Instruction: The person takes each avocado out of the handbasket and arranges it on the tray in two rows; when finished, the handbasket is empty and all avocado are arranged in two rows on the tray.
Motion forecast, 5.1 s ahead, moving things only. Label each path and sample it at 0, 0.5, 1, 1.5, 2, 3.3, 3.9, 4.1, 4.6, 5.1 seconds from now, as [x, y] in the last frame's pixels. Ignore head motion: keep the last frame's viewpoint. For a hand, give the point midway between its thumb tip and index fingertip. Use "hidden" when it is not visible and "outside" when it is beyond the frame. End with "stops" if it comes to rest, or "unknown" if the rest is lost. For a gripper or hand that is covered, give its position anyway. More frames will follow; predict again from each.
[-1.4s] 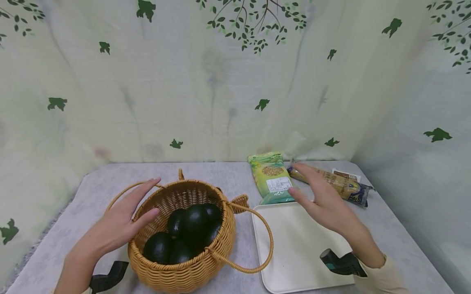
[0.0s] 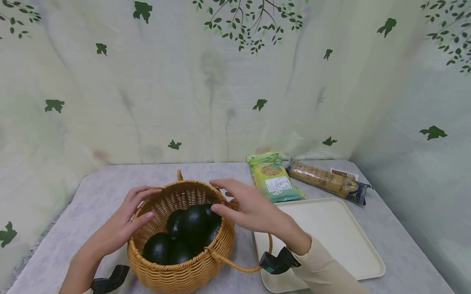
dark green avocado: [194, 222] [194, 222] [194, 222] [194, 222] [191, 221] [185, 223] [183, 223] [182, 223] [191, 216] [205, 212]
right hand: [204, 195] [186, 198] [174, 202] [173, 210] [178, 215] [171, 224] [169, 222] [170, 220] [181, 210] [196, 203]

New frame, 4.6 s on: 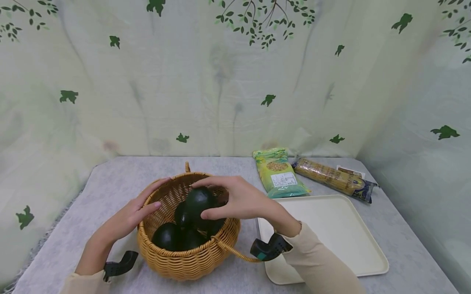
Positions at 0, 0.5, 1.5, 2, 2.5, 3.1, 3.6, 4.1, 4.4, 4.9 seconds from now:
dark green avocado: [200, 207] [214, 203] [246, 201] [262, 194] [274, 191] [276, 198] [274, 205] [275, 210] stops
right hand: [190, 201] [205, 195] [237, 191] [255, 186] [267, 183] [269, 190] [266, 198] stops

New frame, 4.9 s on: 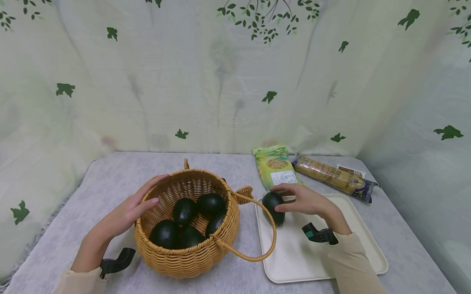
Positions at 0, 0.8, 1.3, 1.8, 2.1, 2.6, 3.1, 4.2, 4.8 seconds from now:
right hand: [266, 199] [266, 185] [258, 179] [248, 174] [240, 172] [223, 174] [206, 178] [176, 191] [166, 197]

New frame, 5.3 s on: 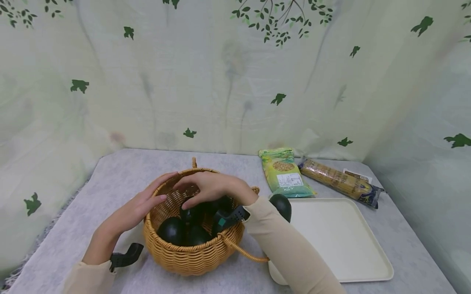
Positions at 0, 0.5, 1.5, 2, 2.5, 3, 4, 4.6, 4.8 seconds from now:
right hand: [172, 198] [175, 203] [176, 207] [177, 212] [178, 213] [178, 214] [181, 219] [178, 215] [176, 212]

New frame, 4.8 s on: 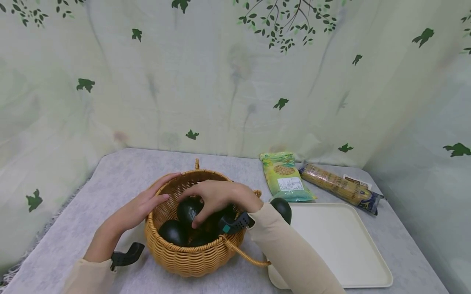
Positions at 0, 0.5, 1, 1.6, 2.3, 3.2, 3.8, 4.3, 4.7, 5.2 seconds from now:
dark green avocado: [191, 212] [189, 210] [191, 207] [200, 204] [205, 201] [233, 201] [254, 201] [269, 199] [286, 195] [297, 193]
right hand: [178, 212] [177, 208] [180, 207] [190, 202] [197, 200] [227, 198] [249, 199] [264, 198] [282, 193] [290, 190]

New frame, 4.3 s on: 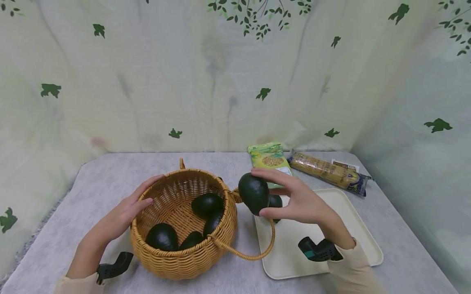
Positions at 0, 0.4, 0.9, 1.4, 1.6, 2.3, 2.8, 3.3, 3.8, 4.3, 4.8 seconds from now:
dark green avocado: [254, 193] [272, 186] [284, 184] [290, 188] [293, 192] [293, 199] [292, 200] [291, 201] [286, 201] stops
right hand: [250, 192] [268, 185] [278, 182] [283, 186] [284, 189] [283, 198] [283, 198] [282, 197] [278, 197] [280, 191] [276, 181]

